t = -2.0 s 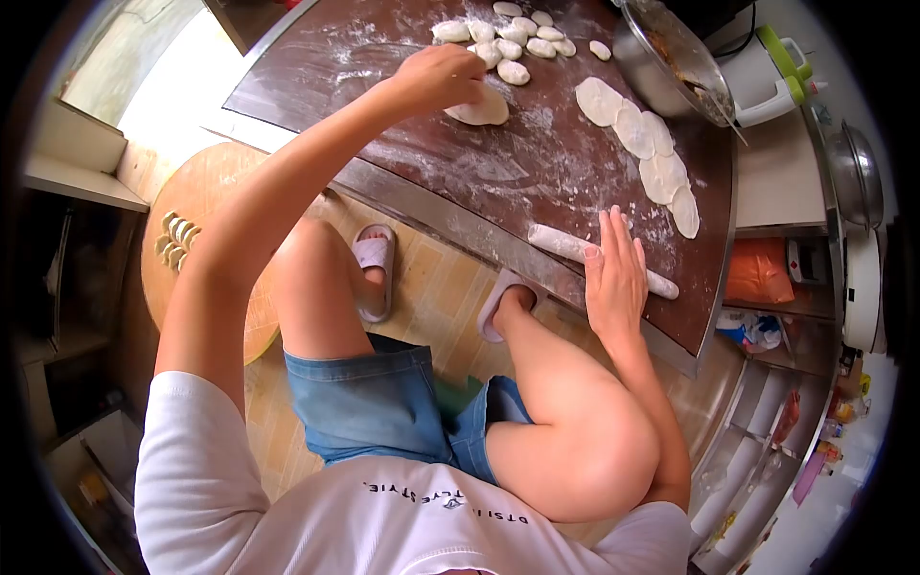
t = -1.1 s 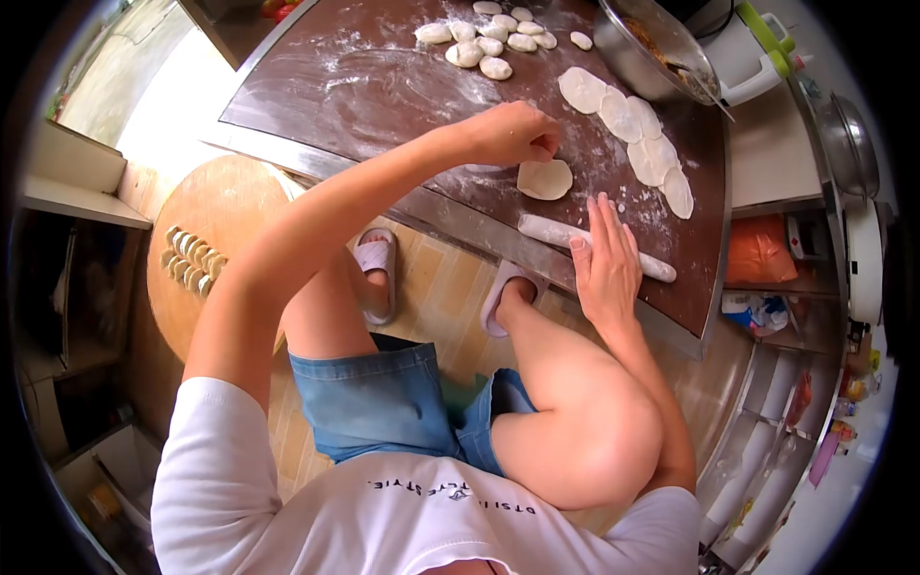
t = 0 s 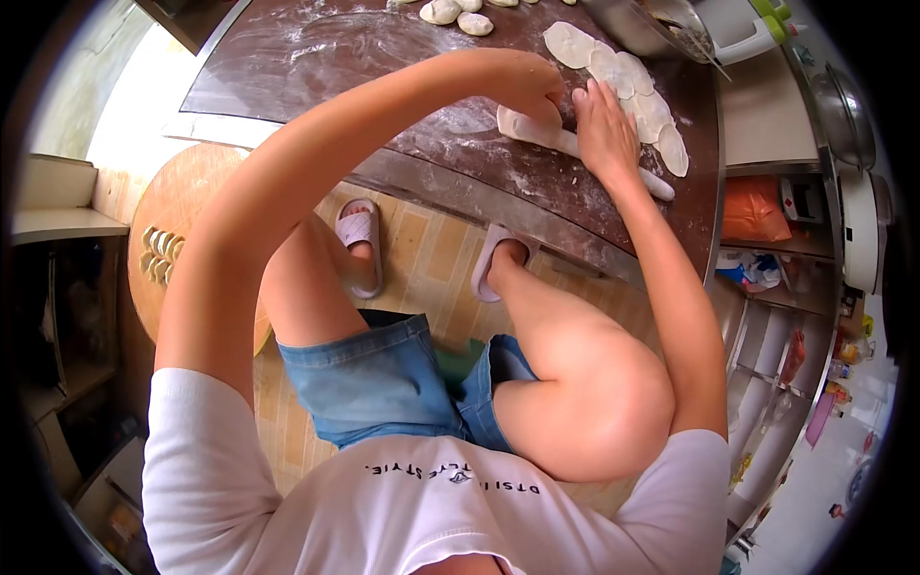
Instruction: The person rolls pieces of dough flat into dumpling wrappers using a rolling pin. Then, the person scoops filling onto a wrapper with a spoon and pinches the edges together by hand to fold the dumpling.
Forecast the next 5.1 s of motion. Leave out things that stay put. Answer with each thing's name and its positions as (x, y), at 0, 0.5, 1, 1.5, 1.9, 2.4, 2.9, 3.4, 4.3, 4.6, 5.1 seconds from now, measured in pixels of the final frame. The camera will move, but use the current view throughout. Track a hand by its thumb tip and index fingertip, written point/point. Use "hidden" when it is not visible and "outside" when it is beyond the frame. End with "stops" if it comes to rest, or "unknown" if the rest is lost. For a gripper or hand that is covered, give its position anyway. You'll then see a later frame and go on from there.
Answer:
floured rolling pin: (592, 152) (591, 155) (589, 180) (582, 204) (585, 192) (584, 197) (588, 183) (585, 152) (583, 194) (587, 175) (587, 148)
round dough wrapper: (517, 119) (514, 112) (518, 130) (531, 132) (527, 129) (533, 134) (527, 121) (509, 107) (520, 123) (527, 122) (512, 106)
right hand: (578, 94)/(595, 80) (571, 105)/(592, 88) (565, 150)/(586, 123) (560, 192)/(582, 157) (563, 173)/(582, 140) (563, 183)/(581, 149) (569, 154)/(586, 125) (579, 107)/(596, 90) (560, 181)/(581, 145) (571, 132)/(591, 108) (581, 96)/(600, 81)

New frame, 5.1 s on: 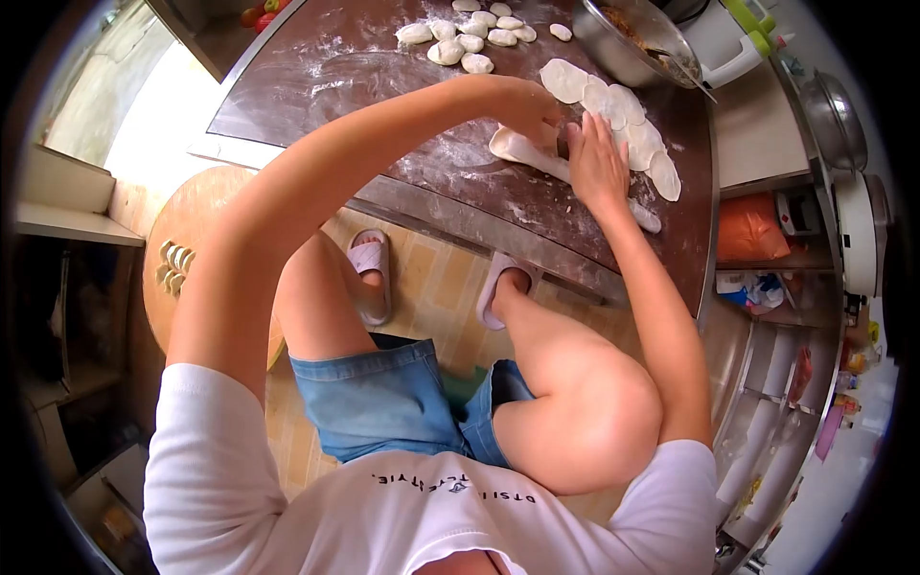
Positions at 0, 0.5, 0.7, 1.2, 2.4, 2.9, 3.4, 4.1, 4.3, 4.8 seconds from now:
floured rolling pin: (581, 178) (579, 222) (579, 218) (579, 218) (582, 192) (583, 214) (582, 189) (575, 210) (575, 166) (576, 181)
round dough wrapper: (512, 141) (527, 150) (563, 80) stops
piece of dough: (477, 63) (477, 63) (454, 51) (389, 23) (520, 163) (530, 171) (514, 159) (521, 163) (508, 147) (510, 150)
left hand: (537, 139)/(539, 130) (538, 137)/(543, 129) (543, 53)/(542, 46) (387, 19)/(377, 13) (534, 153)/(532, 145) (525, 155)/(524, 149) (524, 153)/(522, 144) (526, 154)/(519, 149) (522, 148)/(522, 141) (523, 150)/(527, 141)
right hand: (573, 129)/(591, 114) (559, 229)/(582, 186) (563, 224)/(583, 185) (563, 214)/(578, 180) (555, 156)/(571, 132) (560, 190)/(578, 163) (559, 146)/(576, 125) (555, 187)/(569, 157) (558, 118)/(573, 97) (552, 145)/(569, 124)

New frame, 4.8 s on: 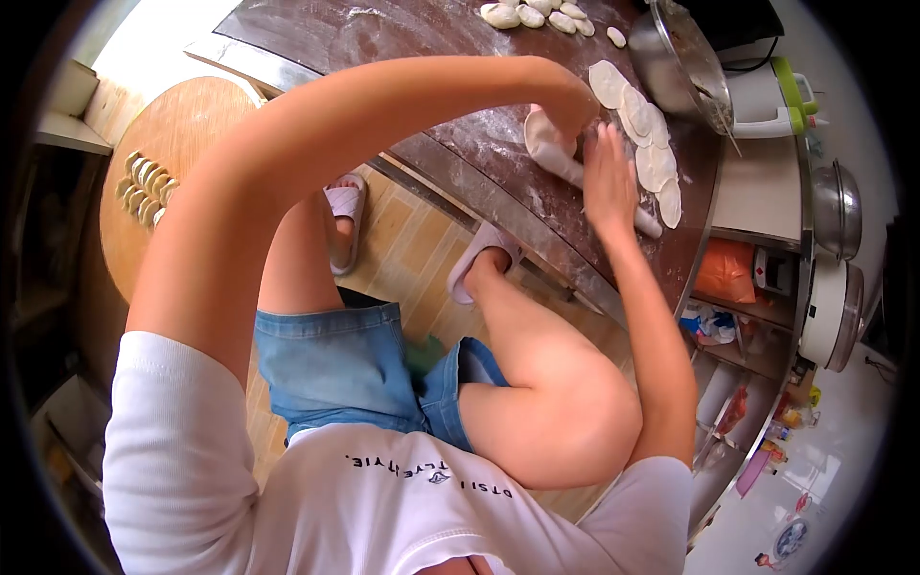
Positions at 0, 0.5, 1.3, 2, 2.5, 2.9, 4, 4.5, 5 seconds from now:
floured rolling pin: (598, 185) (598, 217) (598, 217) (594, 222) (591, 215) (591, 210) (595, 188) (589, 210) (588, 217)
piece of dough: (543, 135) (470, 68) (462, 50) (543, 150) (550, 153) (547, 152) (540, 131) (542, 146) (548, 148)
left hand: (557, 140)/(561, 132) (464, 51)/(461, 47) (442, 39)/(448, 33) (555, 135)/(553, 129) (571, 150)/(562, 138) (561, 140)/(561, 131) stops
right hand: (589, 145)/(606, 129) (583, 205)/(602, 173) (583, 197)/(599, 169) (580, 212)/(592, 180) (584, 189)/(602, 165) (580, 190)/(599, 165) (587, 152)/(606, 132) (579, 194)/(598, 166) (579, 195)/(600, 167)

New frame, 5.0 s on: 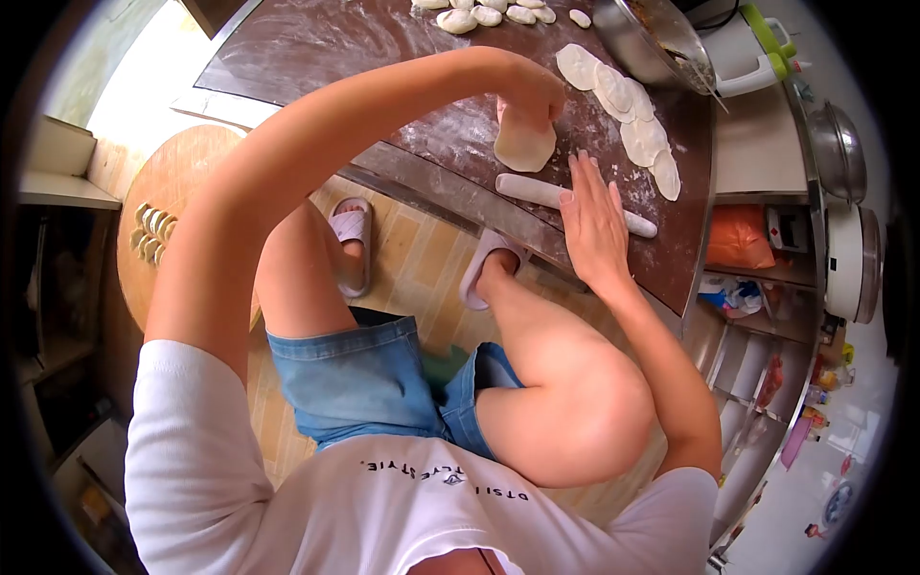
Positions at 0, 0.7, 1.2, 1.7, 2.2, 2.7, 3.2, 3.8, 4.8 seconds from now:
floured rolling pin: (576, 203) (581, 158) (581, 175) (575, 196) (576, 202) (581, 166) (579, 182) (580, 199) (649, 221)
piece of dough: (525, 141) (509, 118) (520, 128) (512, 142) (504, 145) (523, 125) (522, 127) outside (600, 127)
left hand: (539, 134)/(533, 122) (537, 125)/(531, 113) (534, 127)/(540, 115) (533, 135)/(532, 130) (509, 125)/(513, 117) (548, 124)/(547, 117) (529, 117)/(542, 104) outside (552, 48)/(552, 48)
right hand: (562, 182)/(580, 150) (569, 114)/(588, 96) (566, 140)/(585, 117) (563, 183)/(579, 154) (558, 196)/(576, 162) (569, 128)/(588, 105) (565, 160)/(585, 131) (561, 193)/(580, 156) (627, 229)/(636, 200)

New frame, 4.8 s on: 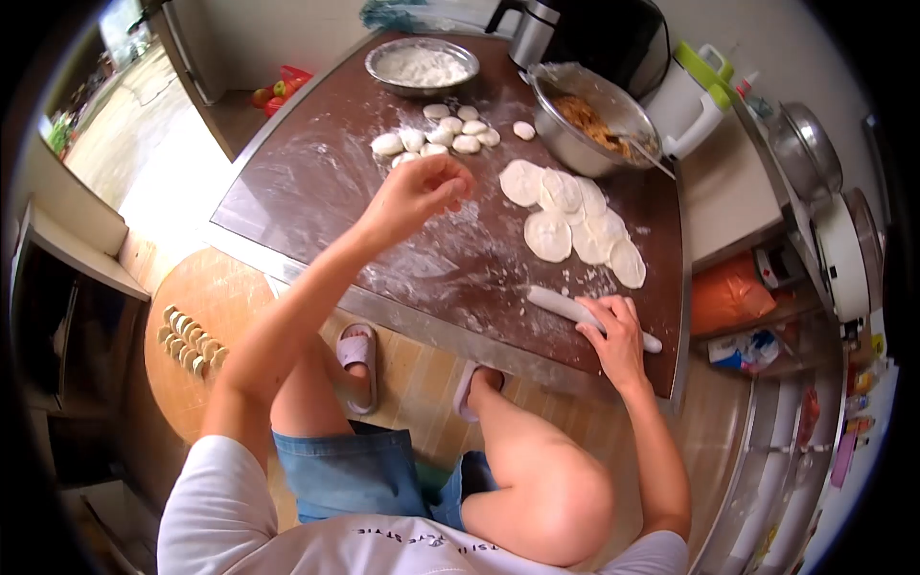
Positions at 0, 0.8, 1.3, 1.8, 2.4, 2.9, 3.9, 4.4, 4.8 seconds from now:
floured rolling pin: (594, 318) (472, 276) (472, 276) (472, 276) (472, 276) (493, 294) (531, 328) (527, 312) (518, 315)
piece of dough: (404, 158) (404, 158) (391, 164) (341, 167) (309, 170) (316, 186) (483, 278) (473, 277) (476, 272)
left hand: (462, 186)/(466, 184) (282, 191)/(284, 179) (268, 189)/(265, 177) (271, 188)/(270, 177) (285, 185)/(286, 174) (278, 185)/(278, 174) (482, 272)/(480, 259) (487, 268)/(489, 258) (484, 262)/(484, 257)
right hand: (580, 329)/(582, 300) (399, 75)/(404, 76) (399, 170)/(404, 155) (358, 165)/(363, 152) (379, 151)/(381, 139) (337, 187)/(338, 180) (521, 330)/(523, 300) (514, 290)/(534, 254) (510, 291)/(533, 257)

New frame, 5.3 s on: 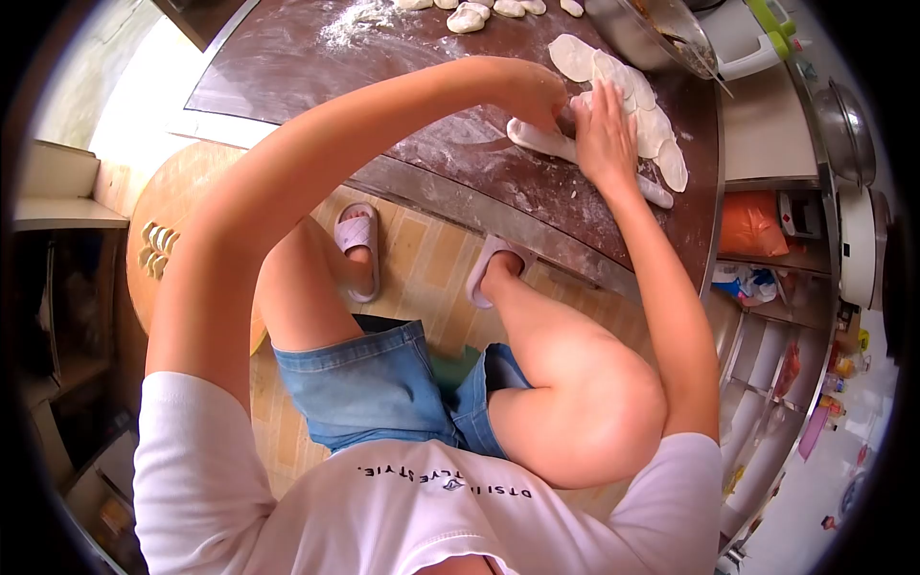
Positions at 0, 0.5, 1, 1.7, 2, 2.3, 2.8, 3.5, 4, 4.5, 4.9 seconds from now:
floured rolling pin: (591, 158) (587, 168) (573, 210) (584, 151) (579, 190) (574, 198) (578, 188) (580, 192) (576, 202) (579, 195) (577, 207)
piece of dough: (523, 125) (521, 134) (550, 141) (514, 116) (531, 137) (530, 140) (530, 132) (526, 133) (525, 143) stops
left hand: (539, 125)/(537, 117) (547, 141)/(538, 129) (563, 151)/(558, 142) (550, 125)/(549, 113) (549, 131)/(543, 124) (541, 129)/(542, 124) (536, 127)/(539, 121) (544, 130)/(544, 122) (539, 135)/(547, 131) stops
right hand: (574, 113)/(599, 91) (574, 127)/(592, 103) (575, 183)/(586, 148) (581, 107)/(599, 85) (570, 161)/(588, 130) (566, 190)/(583, 156) (568, 169)/(587, 136) (566, 178)/(585, 145) (566, 200)/(584, 163) (566, 179)/(585, 143) (567, 204)/(586, 166)

